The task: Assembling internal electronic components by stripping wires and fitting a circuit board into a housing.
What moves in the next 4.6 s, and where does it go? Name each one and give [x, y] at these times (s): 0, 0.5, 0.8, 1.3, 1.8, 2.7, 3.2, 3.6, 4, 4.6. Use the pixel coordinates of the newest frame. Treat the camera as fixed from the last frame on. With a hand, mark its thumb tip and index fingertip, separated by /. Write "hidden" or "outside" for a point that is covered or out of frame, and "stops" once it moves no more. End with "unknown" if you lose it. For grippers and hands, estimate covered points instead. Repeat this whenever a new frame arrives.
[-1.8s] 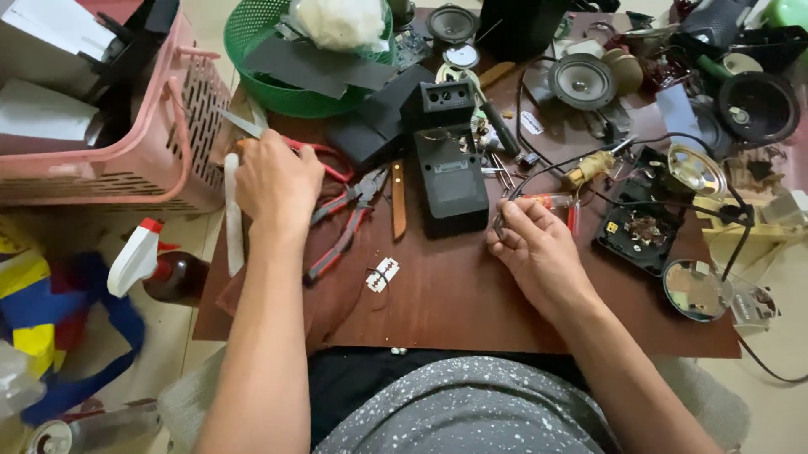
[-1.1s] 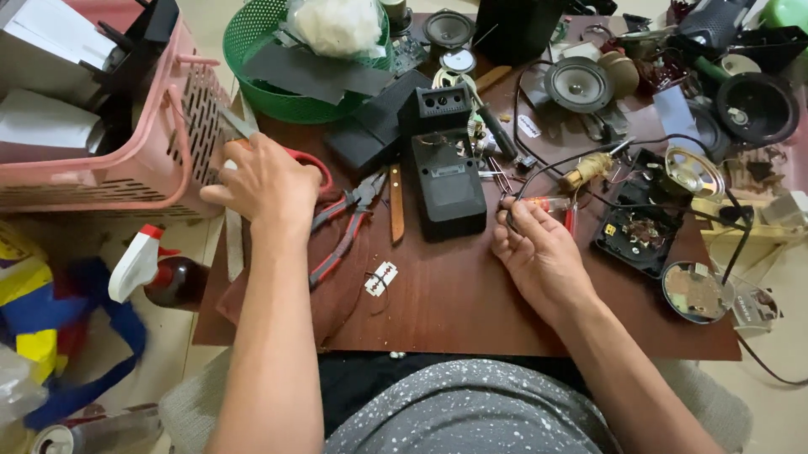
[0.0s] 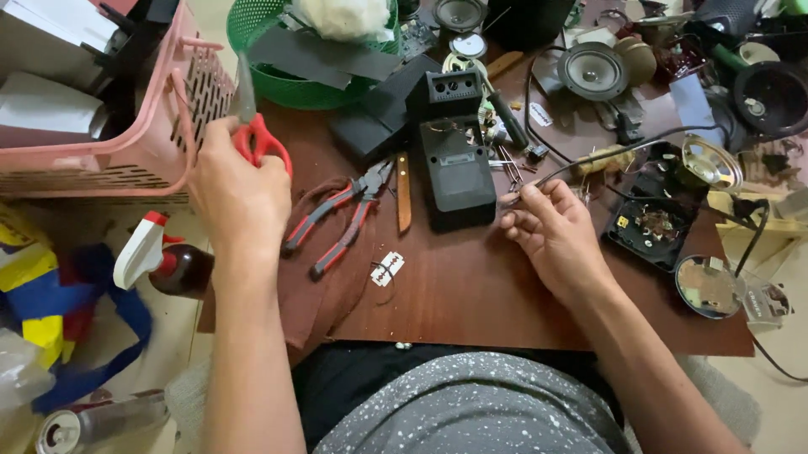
red-handled scissors: [255, 129] [393, 180] [426, 202] [479, 182] [482, 185] [479, 272] stops
left hand: [259, 158]/[239, 123] [431, 219]/[407, 184] [458, 239]/[438, 206] [458, 205]/[464, 183] [502, 219]/[480, 187] [504, 302]/[459, 292] [496, 301]/[451, 287] [492, 301]/[448, 282] [496, 299]/[451, 284] [503, 299]/[453, 283]
right hand: [524, 184]/[527, 188] [523, 184]/[537, 196] [528, 180]/[540, 192] [524, 181]/[537, 193] [529, 181]/[528, 186] [532, 178]/[544, 194] stops

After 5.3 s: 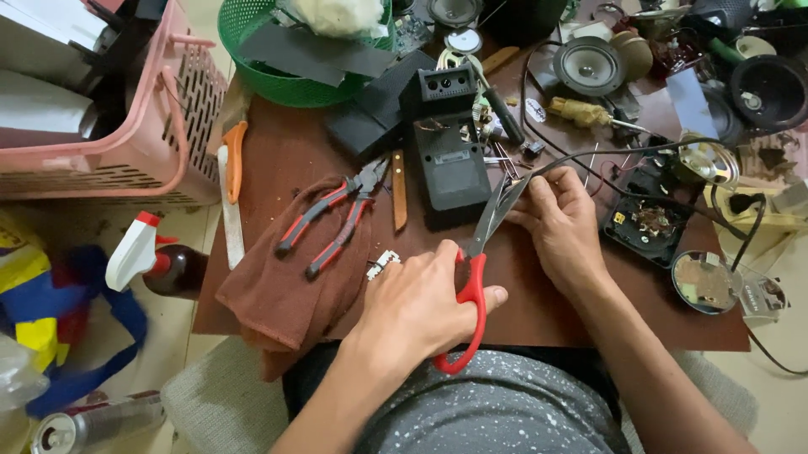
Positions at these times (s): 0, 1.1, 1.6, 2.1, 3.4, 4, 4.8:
left hand: [499, 294]/[453, 279] [494, 293]/[453, 268] [500, 291]/[455, 268] [496, 286]/[450, 262] [479, 284]/[448, 268] [489, 291]/[457, 277] [492, 295]/[452, 277]
right hand: [532, 176]/[539, 190] [541, 173]/[547, 186] [540, 171]/[542, 184] [537, 171]/[543, 186] [538, 173]/[537, 172] [564, 164]/[543, 165] [556, 163]/[541, 177]

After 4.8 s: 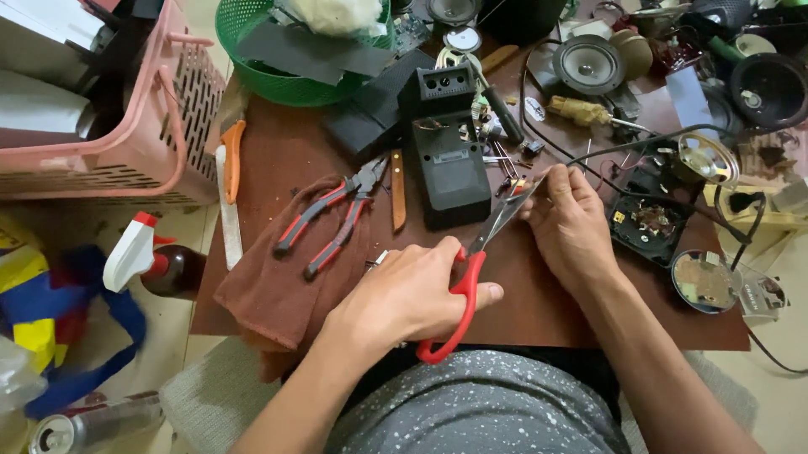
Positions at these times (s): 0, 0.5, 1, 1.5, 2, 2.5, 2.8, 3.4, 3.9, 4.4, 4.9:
red-handled scissors: [475, 257] [475, 257] [477, 245] [465, 226] [462, 235] [471, 248] stops
black cable: [625, 146] [623, 148] [624, 147] [626, 141] [621, 148] [606, 151] [606, 154] [593, 167] [594, 181] stops
left hand: [492, 295]/[451, 277] [501, 291]/[456, 285] [506, 273]/[462, 273] [481, 256]/[446, 235] [459, 276]/[435, 234] [454, 284]/[456, 255] [468, 239]/[467, 218] [469, 212]/[474, 209] [409, 205]/[393, 191] [398, 199]/[384, 175] [397, 215]/[383, 200]
right hand: [555, 162]/[540, 177] [557, 163]/[543, 177] [557, 165]/[540, 177] [546, 168]/[542, 171] [541, 182]/[551, 183] [535, 182]/[538, 179] [532, 182]/[551, 180] [486, 219]/[485, 207] [511, 208]/[505, 207] [516, 200]/[503, 203] [515, 200]/[504, 202]

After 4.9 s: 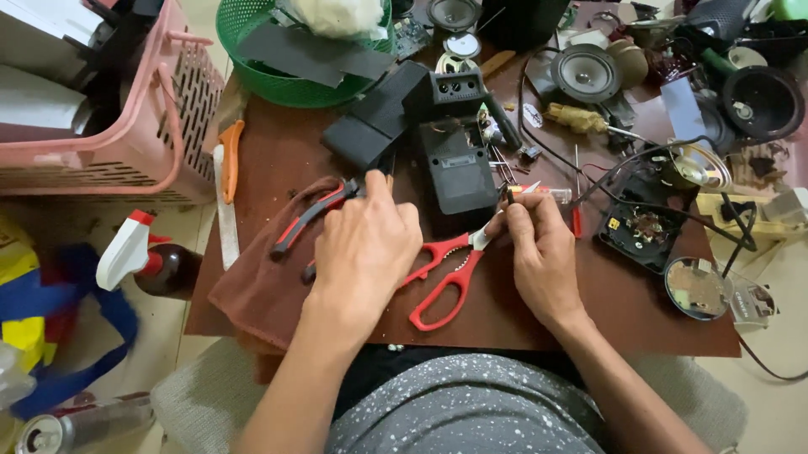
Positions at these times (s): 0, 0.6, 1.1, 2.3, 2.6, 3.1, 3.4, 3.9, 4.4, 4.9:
wooden-handled knife: [389, 180] [409, 284] [465, 226] [487, 221] [486, 219] [486, 219] [484, 221] [494, 197] [502, 186] [502, 183]
left hand: [396, 217]/[381, 202] [396, 309]/[401, 313] [463, 240]/[469, 221] [494, 230]/[490, 191] [492, 230]/[488, 192] [489, 228]/[488, 190] [485, 228]/[483, 192] [499, 233]/[493, 189] [510, 233]/[493, 192] [509, 222]/[492, 190]

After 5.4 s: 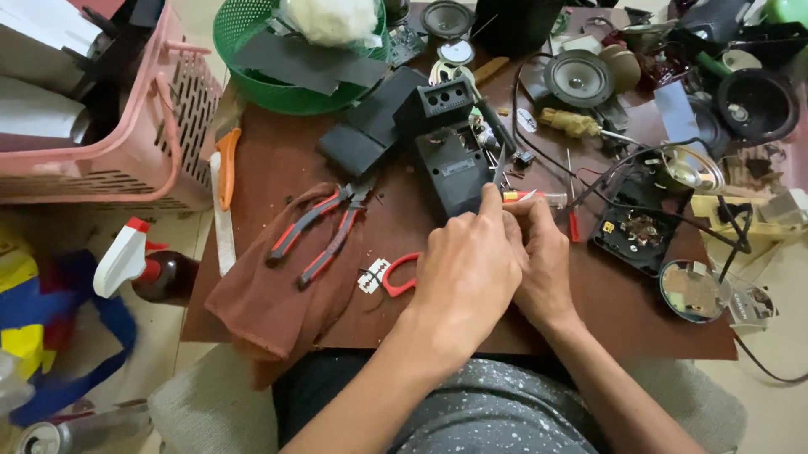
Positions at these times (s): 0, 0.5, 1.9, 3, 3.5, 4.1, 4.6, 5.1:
black cable: [590, 188] [590, 187] [591, 189] [580, 188] [579, 196] [576, 198] [578, 194] [583, 190]
wooden-handled knife: [496, 187] [496, 188] [461, 197] [438, 203] [443, 201] [437, 207] [436, 207] [455, 193]
left hand: [501, 229]/[487, 195] [499, 230]/[488, 196] [453, 230]/[459, 188] [471, 219]/[468, 212] [474, 217]/[479, 218] [465, 212]/[470, 212] [470, 215]/[473, 211] [449, 203]/[459, 192]
right hand: [503, 216]/[500, 209] [502, 215]/[502, 209] [511, 210]/[509, 204] [476, 219]/[472, 212] [481, 219]/[473, 198] [481, 215]/[481, 209] [486, 220]/[477, 210] [474, 225]/[457, 184]

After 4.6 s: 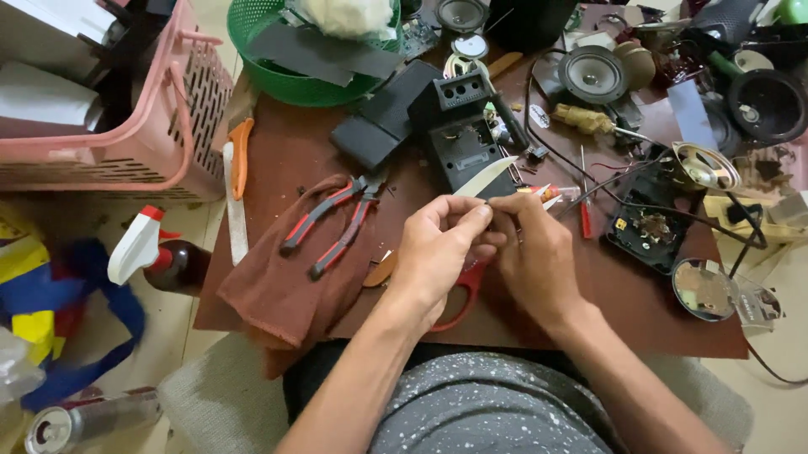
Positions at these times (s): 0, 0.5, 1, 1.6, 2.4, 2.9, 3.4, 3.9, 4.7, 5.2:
wooden-handled knife: [451, 201] [470, 186] [460, 194] [472, 195] [463, 205] [462, 205] [459, 209] [465, 207] [466, 203] [438, 204]
left hand: [486, 209]/[488, 205] [464, 197]/[474, 186] [470, 202]/[471, 201] [467, 201]/[473, 202] [492, 223]/[494, 221] [497, 230]/[498, 229] [488, 226]/[495, 236] [492, 223]/[498, 228] [500, 214]/[510, 215] [500, 226]/[517, 222]
right hand: [501, 214]/[491, 204] [490, 218]/[474, 177] [480, 222]/[468, 194] [474, 215]/[477, 208] [483, 213]/[498, 243] [492, 220]/[499, 254] [495, 228]/[495, 255] [492, 216]/[510, 253] [501, 213]/[507, 225] [505, 229]/[510, 245]

